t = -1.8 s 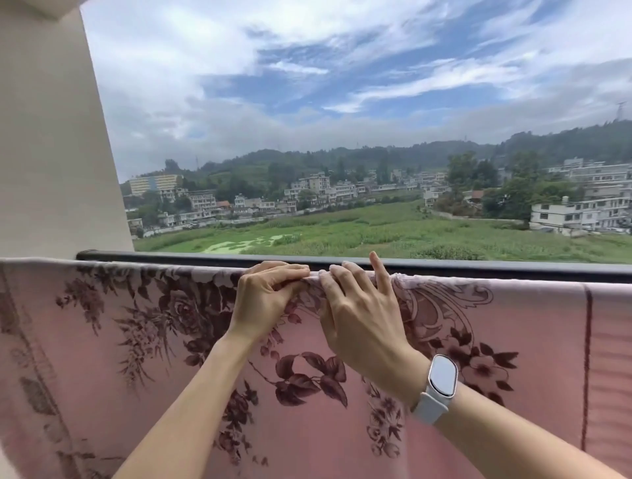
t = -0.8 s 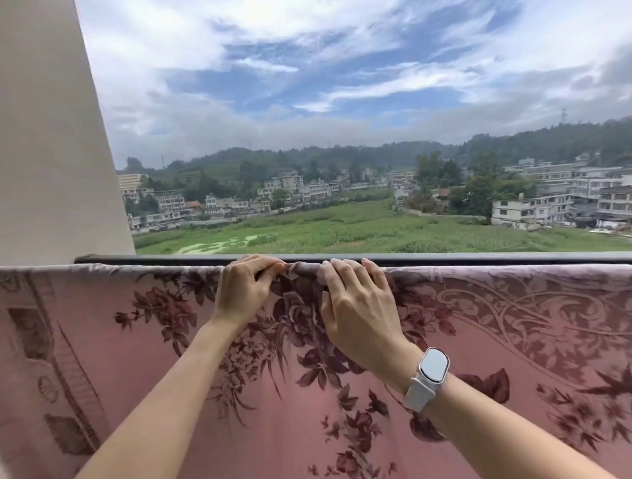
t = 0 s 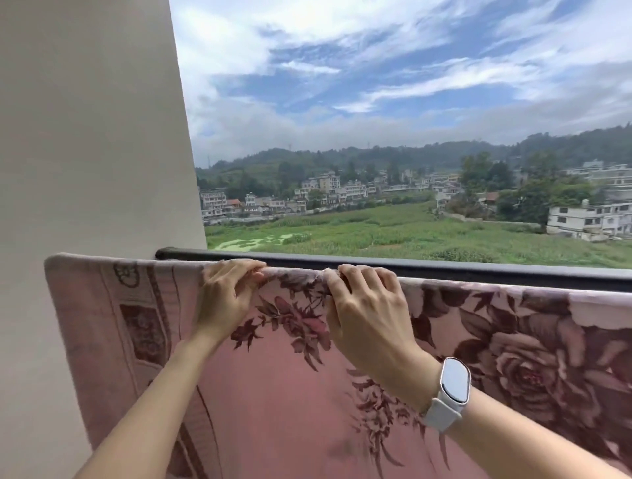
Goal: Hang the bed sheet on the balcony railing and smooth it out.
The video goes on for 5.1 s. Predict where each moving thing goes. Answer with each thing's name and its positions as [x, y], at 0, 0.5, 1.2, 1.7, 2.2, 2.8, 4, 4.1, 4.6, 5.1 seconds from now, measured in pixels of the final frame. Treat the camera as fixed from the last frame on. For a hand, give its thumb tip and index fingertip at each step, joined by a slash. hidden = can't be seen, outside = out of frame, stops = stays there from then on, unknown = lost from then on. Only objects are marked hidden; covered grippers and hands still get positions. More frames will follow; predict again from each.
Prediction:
pink floral bed sheet: [395, 385] [236, 370] [147, 320] [94, 312] [56, 318] [87, 353] hidden hidden hidden hidden
left hand: [269, 269]/[266, 267] [150, 264]/[160, 256] [64, 258]/[81, 253] [44, 255]/[49, 260] [30, 250]/[24, 249] [31, 298]/[32, 301] [150, 400]/[166, 374] [175, 374]/[185, 345] [341, 396]/[370, 368] outside
right hand: [334, 301]/[335, 274] [193, 288]/[210, 265] [103, 273]/[105, 253] [74, 267]/[81, 252] [51, 270]/[59, 256] [81, 393]/[93, 374] [188, 442]/[197, 404] [216, 425]/[226, 383] outside/[429, 414] unknown

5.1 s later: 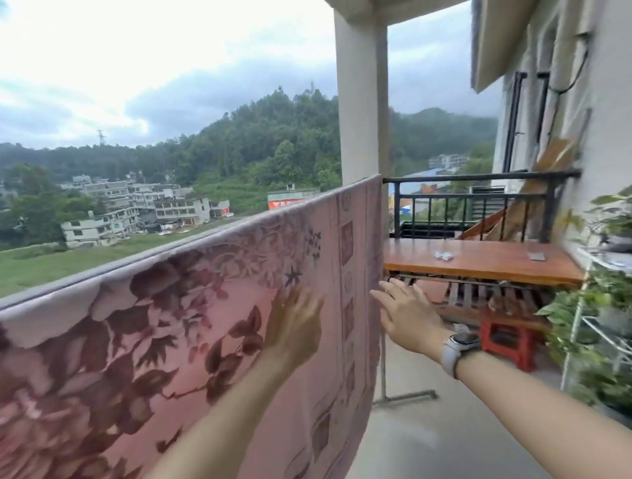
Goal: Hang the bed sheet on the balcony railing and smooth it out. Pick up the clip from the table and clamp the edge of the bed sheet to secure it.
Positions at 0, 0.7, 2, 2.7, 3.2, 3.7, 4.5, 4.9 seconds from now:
pink floral bed sheet: [207, 346] [207, 346] [207, 346] [207, 346] [207, 346] [207, 346] [392, 208] [392, 206]
white plastic clip: hidden hidden [447, 246] [436, 245] [397, 234] [375, 210] hidden hidden
left hand: [308, 335]/[319, 304] [440, 267]/[440, 262] [436, 254]/[431, 252] [425, 253]/[419, 253] [392, 228]/[386, 228] [389, 201]/[389, 202] [394, 191]/[392, 193] [387, 186]/[387, 184]
right hand: [382, 306]/[371, 287] [487, 271]/[482, 268] [450, 247]/[448, 247] [434, 247]/[436, 244] [394, 232]/[390, 228] [376, 210]/[375, 209] [370, 196]/[375, 195] [376, 191]/[376, 191]

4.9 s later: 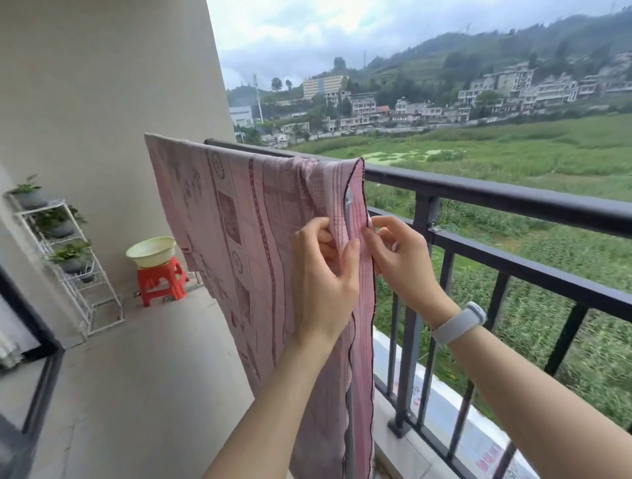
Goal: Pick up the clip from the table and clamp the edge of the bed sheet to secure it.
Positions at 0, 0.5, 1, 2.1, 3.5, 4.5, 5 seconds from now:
pink floral bed sheet: [262, 257] [258, 264] [266, 266] [267, 256] [319, 419] stops
white plastic clip: hidden [414, 206] [404, 308] [399, 329] hidden hidden [364, 325]
left hand: [354, 237]/[338, 222] [337, 203]/[338, 199] [341, 290]/[342, 299] [363, 281]/[351, 302] outside outside [352, 464]/[341, 460]
right hand: [362, 229]/[362, 231] [389, 184]/[383, 183] [380, 295]/[368, 279] [400, 330]/[411, 318] outside outside outside

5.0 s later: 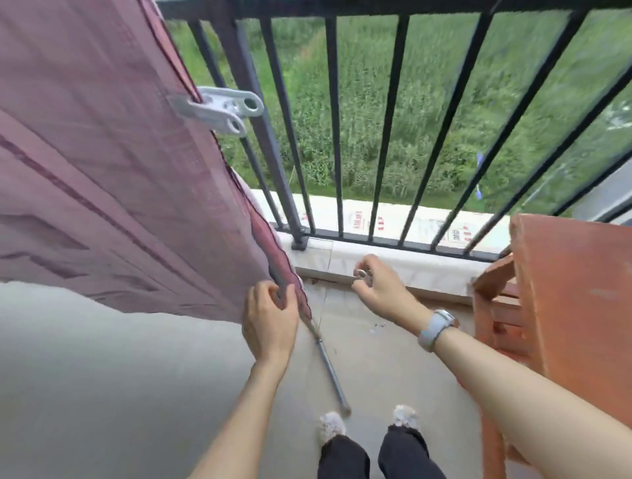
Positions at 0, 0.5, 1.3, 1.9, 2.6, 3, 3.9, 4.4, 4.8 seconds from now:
pink floral bed sheet: [114, 178] [97, 191] [79, 192] [75, 186] [66, 184] [60, 189] [91, 199] [282, 314] [282, 314]
white plastic clip: [363, 276] [281, 231] [299, 230] [323, 237] [325, 250] [329, 259] [300, 262] [282, 267] hidden
left hand: [289, 284]/[279, 289] [248, 253]/[248, 258] [275, 254]/[276, 249] [270, 244]/[271, 241] [272, 252]/[276, 255] [276, 250]/[281, 253] [279, 254]/[283, 252] [368, 340]/[366, 326] [599, 459]/[600, 425]
right hand: [357, 281]/[355, 276] [258, 238]/[254, 227] [274, 241]/[268, 243] [290, 227]/[269, 238] [303, 236]/[301, 232] [326, 242]/[324, 246] [298, 271]/[305, 258] [418, 345]/[414, 329] outside

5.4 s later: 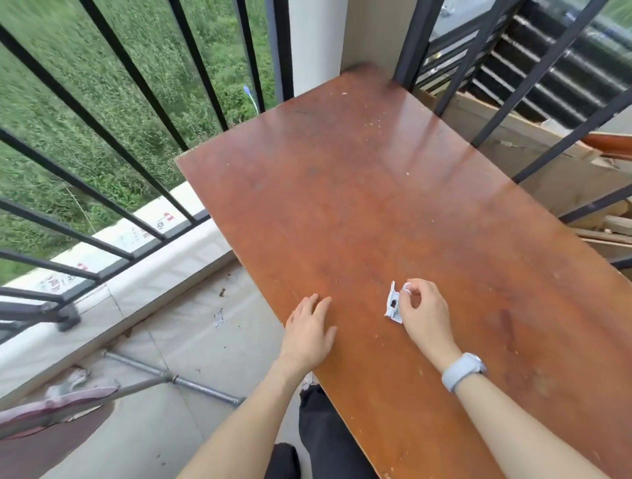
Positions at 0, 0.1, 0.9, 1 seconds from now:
white plastic clip: [406, 293] [369, 301] hidden hidden
left hand: [333, 321]/[326, 291] [305, 314]/[296, 288] unknown
right hand: [406, 292]/[402, 292] [375, 285]/[372, 283] unknown

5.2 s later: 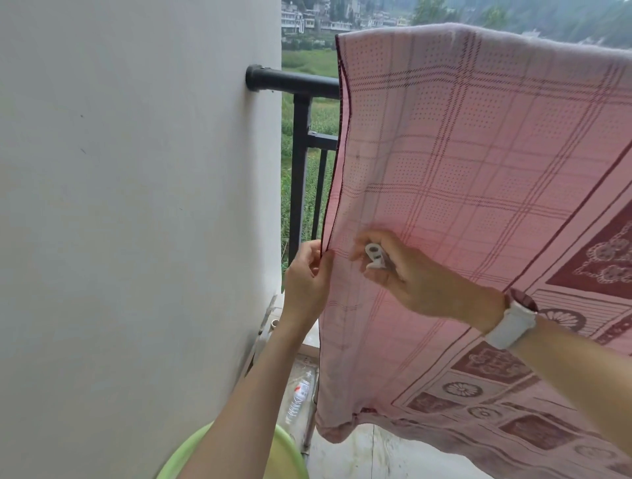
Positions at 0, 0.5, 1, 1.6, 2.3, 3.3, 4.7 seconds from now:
pink floral bed sheet: [474, 232] [475, 256] [481, 276] [576, 300] [576, 300] [576, 300] hidden
white plastic clip: [375, 256] [310, 210] [325, 233] [333, 237] hidden hidden hidden
left hand: [332, 249]/[331, 256] [318, 255]/[324, 259] [314, 260]/[319, 265] [420, 316]/[411, 282] outside outside outside
right hand: [359, 269]/[349, 238] [303, 223]/[298, 202] [304, 228]/[306, 215] [498, 315]/[479, 291] outside unknown

